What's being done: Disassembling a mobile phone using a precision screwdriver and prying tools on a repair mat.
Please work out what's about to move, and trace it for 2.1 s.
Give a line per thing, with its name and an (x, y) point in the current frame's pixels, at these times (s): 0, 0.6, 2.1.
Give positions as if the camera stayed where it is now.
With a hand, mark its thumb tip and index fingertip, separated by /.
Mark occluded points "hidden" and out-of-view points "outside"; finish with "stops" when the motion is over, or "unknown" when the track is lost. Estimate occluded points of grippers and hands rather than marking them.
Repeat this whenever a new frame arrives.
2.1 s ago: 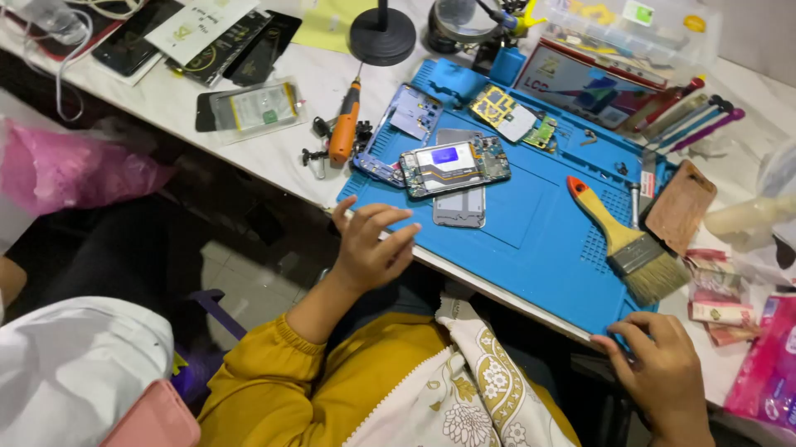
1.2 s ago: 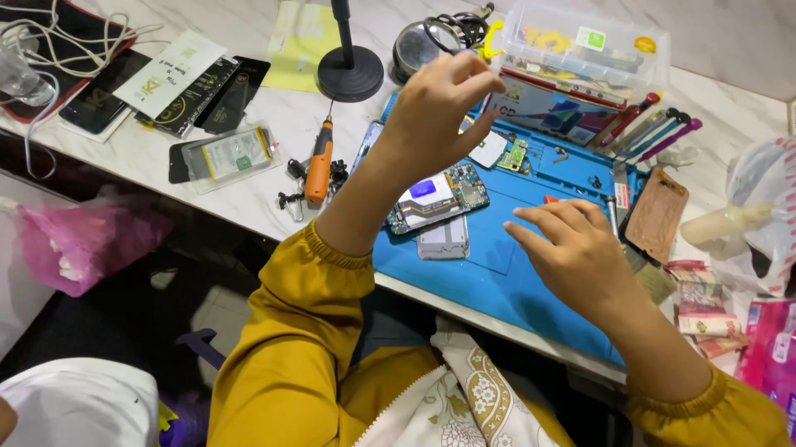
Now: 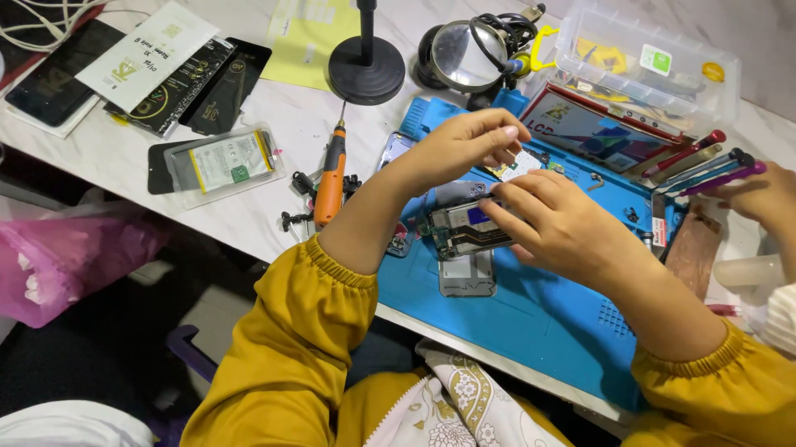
black phone chassis with grey metal face: (479, 227) (546, 182) (552, 235)
left hand: (515, 133)/(526, 146) (544, 154)/(567, 167) (538, 168)/(581, 199)
right hand: (517, 236)/(485, 205) (583, 205)/(556, 178) (575, 270)/(564, 230)

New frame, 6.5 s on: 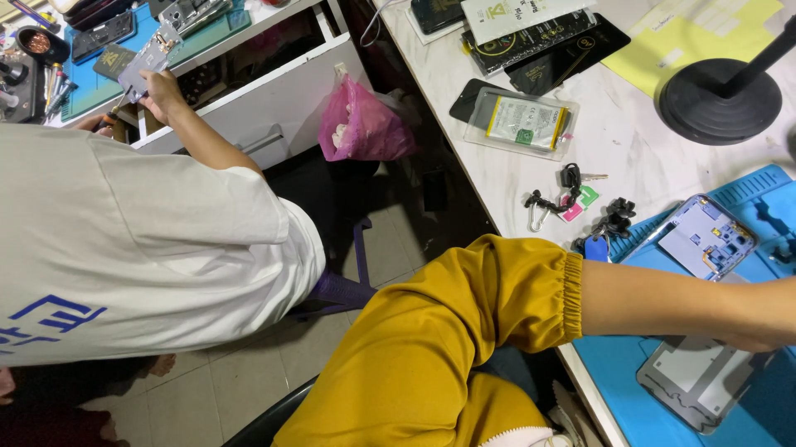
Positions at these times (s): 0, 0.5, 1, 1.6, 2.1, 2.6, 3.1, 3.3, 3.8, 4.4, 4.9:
lavender phone mid-frame: (690, 248) (690, 248) (690, 248) (690, 248) (690, 248) (662, 268) (650, 255) (657, 258) (765, 298) outside outside

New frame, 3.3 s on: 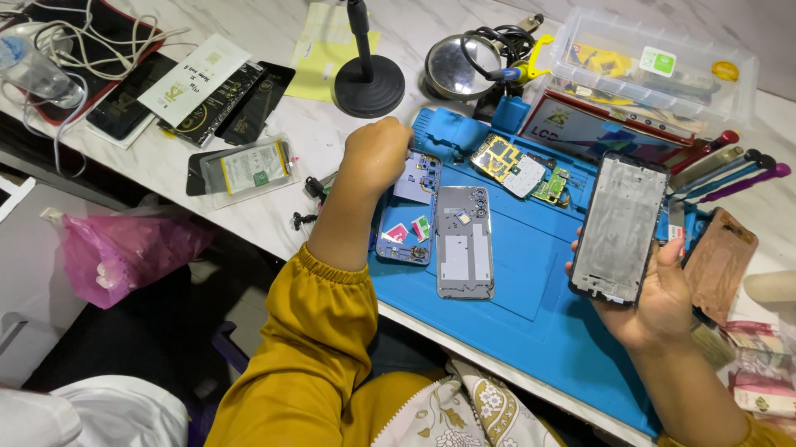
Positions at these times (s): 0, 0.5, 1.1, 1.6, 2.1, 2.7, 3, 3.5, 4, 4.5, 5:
black phone chassis with grey metal face: (618, 230) (627, 226) (714, 206) (684, 212) (659, 222) (585, 253) (581, 253) (576, 253) (553, 235) (560, 267) (564, 267)
lavender phone mid-frame: (409, 209) (451, 199) (568, 239) (556, 221) stops
silver precision screwdriver: (667, 268) (667, 268) (667, 268) (667, 268) (667, 268) (667, 268) (667, 268) (667, 268) (677, 260) (724, 249) (761, 248)
left hand: (394, 152)/(402, 154) (444, 125)/(451, 132) (525, 198)/(530, 189) (522, 191)/(527, 184) (493, 146)/(510, 148) (569, 211)/(567, 206) (569, 210)/(573, 149) (583, 251)/(579, 245) (538, 216)/(551, 221) (537, 236)/(547, 249) (556, 238)/(556, 252)
right hand: (683, 236)/(604, 210) (699, 236)/(636, 211) (794, 243)/(701, 192) (762, 240)/(679, 191) (741, 248)/(637, 205) (667, 252)/(592, 227) (660, 254)/(584, 228) (670, 267)/(607, 222) (671, 255)/(681, 237) (745, 233)/(748, 213) outside

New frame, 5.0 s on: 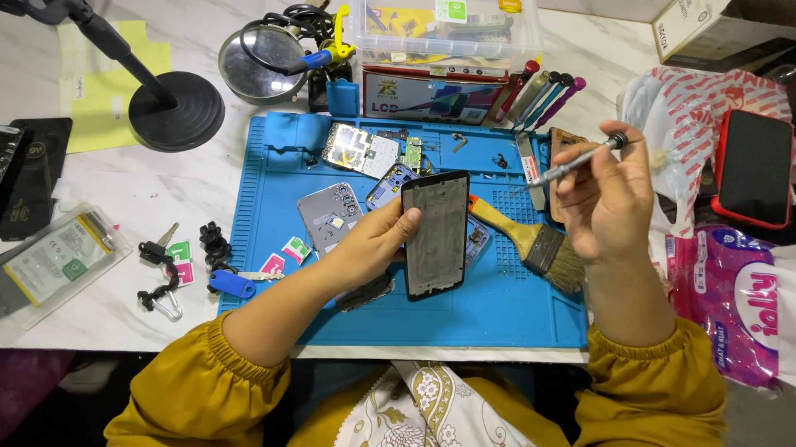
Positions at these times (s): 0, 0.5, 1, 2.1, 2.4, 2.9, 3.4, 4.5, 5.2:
black phone chassis with grey metal face: (435, 235) (440, 237) (445, 240) (444, 240) (442, 239) (447, 241) (452, 243) (450, 247) (459, 243)
silver precision screwdriver: (576, 160) (582, 201) (555, 230) (540, 226) (518, 220) (558, 234) (561, 242) (513, 262) (526, 277)
left hand: (415, 212)/(426, 222) (430, 235)/(438, 211) (433, 252)/(447, 225) (431, 250)/(445, 207) (429, 251)/(441, 207) (429, 250)/(445, 209) (432, 258)/(447, 229) (433, 261)/(452, 222) (442, 264)/(454, 214)
right hand: (598, 146)/(607, 131) (534, 205)/(557, 191) (506, 215)/(529, 206) (496, 219)/(513, 216) (480, 228)/(495, 224) (502, 219)/(521, 215) (515, 219)/(534, 215) (474, 252)/(488, 252) (496, 290)/(495, 281)

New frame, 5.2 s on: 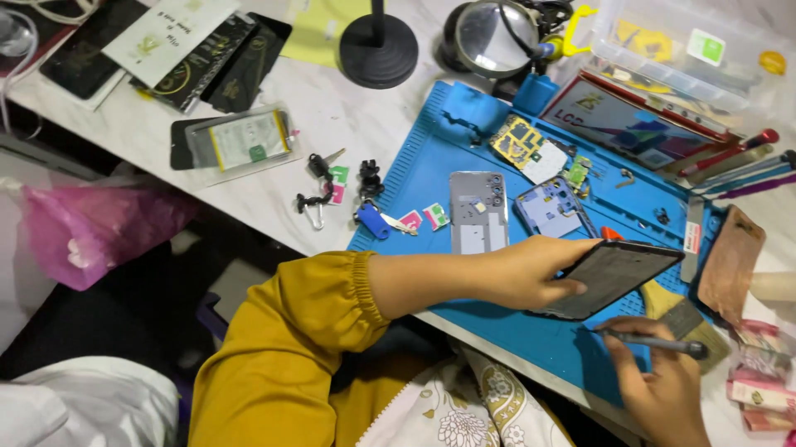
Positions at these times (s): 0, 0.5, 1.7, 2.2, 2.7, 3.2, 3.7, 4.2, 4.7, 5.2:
black phone chassis with grey metal face: (609, 278) (574, 153) (573, 166) (562, 161) (549, 141) (542, 134) (551, 142) (545, 135) (579, 233) (580, 276)
silver precision screwdriver: (649, 340) (789, 297) (703, 273) (703, 273) (703, 273) (703, 273) (703, 273) (703, 273) (703, 273) (679, 268)
yellow-handled paintbrush: (669, 310) (669, 310) (669, 310) (669, 310) (669, 310) (684, 310) outside outside outside outside
key bunch with blue tag and black beads: (372, 205) (372, 205) (373, 182) (378, 126) stops
left hand: (582, 290)/(618, 248) (538, 126)/(550, 116) (566, 175)/(557, 140) (567, 165)/(560, 122) (532, 136)/(531, 107) (529, 126)/(525, 104) (538, 134)/(535, 109) (523, 124)/(524, 101) (559, 229)/(587, 193) (565, 267)/(602, 238)
right hand: (614, 337)/(614, 329) (772, 307)/(795, 311) (319, 242)/(367, 235) (337, 245)/(325, 199) (624, 423)/(635, 362) (649, 335)/(706, 311) outside (771, 336)/outside (724, 322)/(793, 305) (684, 262)/(676, 261)

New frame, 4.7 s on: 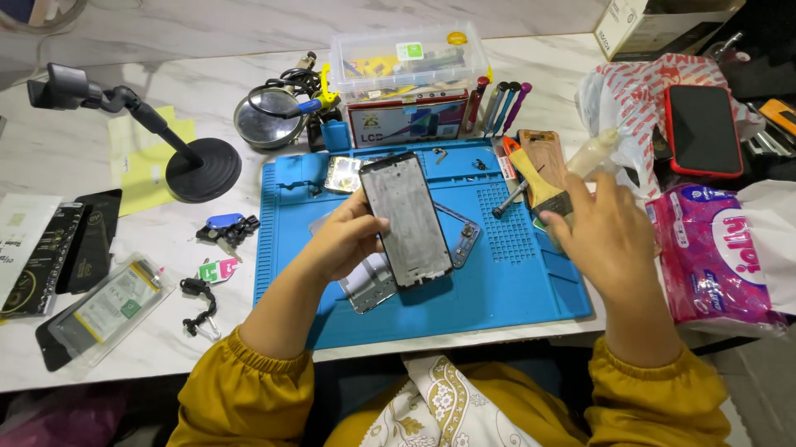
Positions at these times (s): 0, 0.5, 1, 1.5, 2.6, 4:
black phone chassis with grey metal face: (405, 219) (425, 248) (419, 244) (419, 244) (420, 245) (419, 238)
silver precision screwdriver: (514, 196) (502, 198) (481, 107) (481, 106) (494, 108) (494, 108)
yellow-handled paintbrush: (537, 184) (512, 196) stops
purple precision screwdriver: (516, 107) (516, 107) (516, 107) (516, 107) (523, 103) (490, 167)
left hand: (386, 224)/(394, 188) (408, 249)/(423, 212) (405, 242)/(417, 208) (408, 243)/(418, 204) (407, 241)/(418, 209) (402, 242)/(413, 199)
right hand: (544, 217)/(569, 179) (502, 192)/(499, 195) (479, 111)/(488, 88) (478, 111)/(488, 94) (511, 124)/(519, 126) (459, 179)/(476, 171)

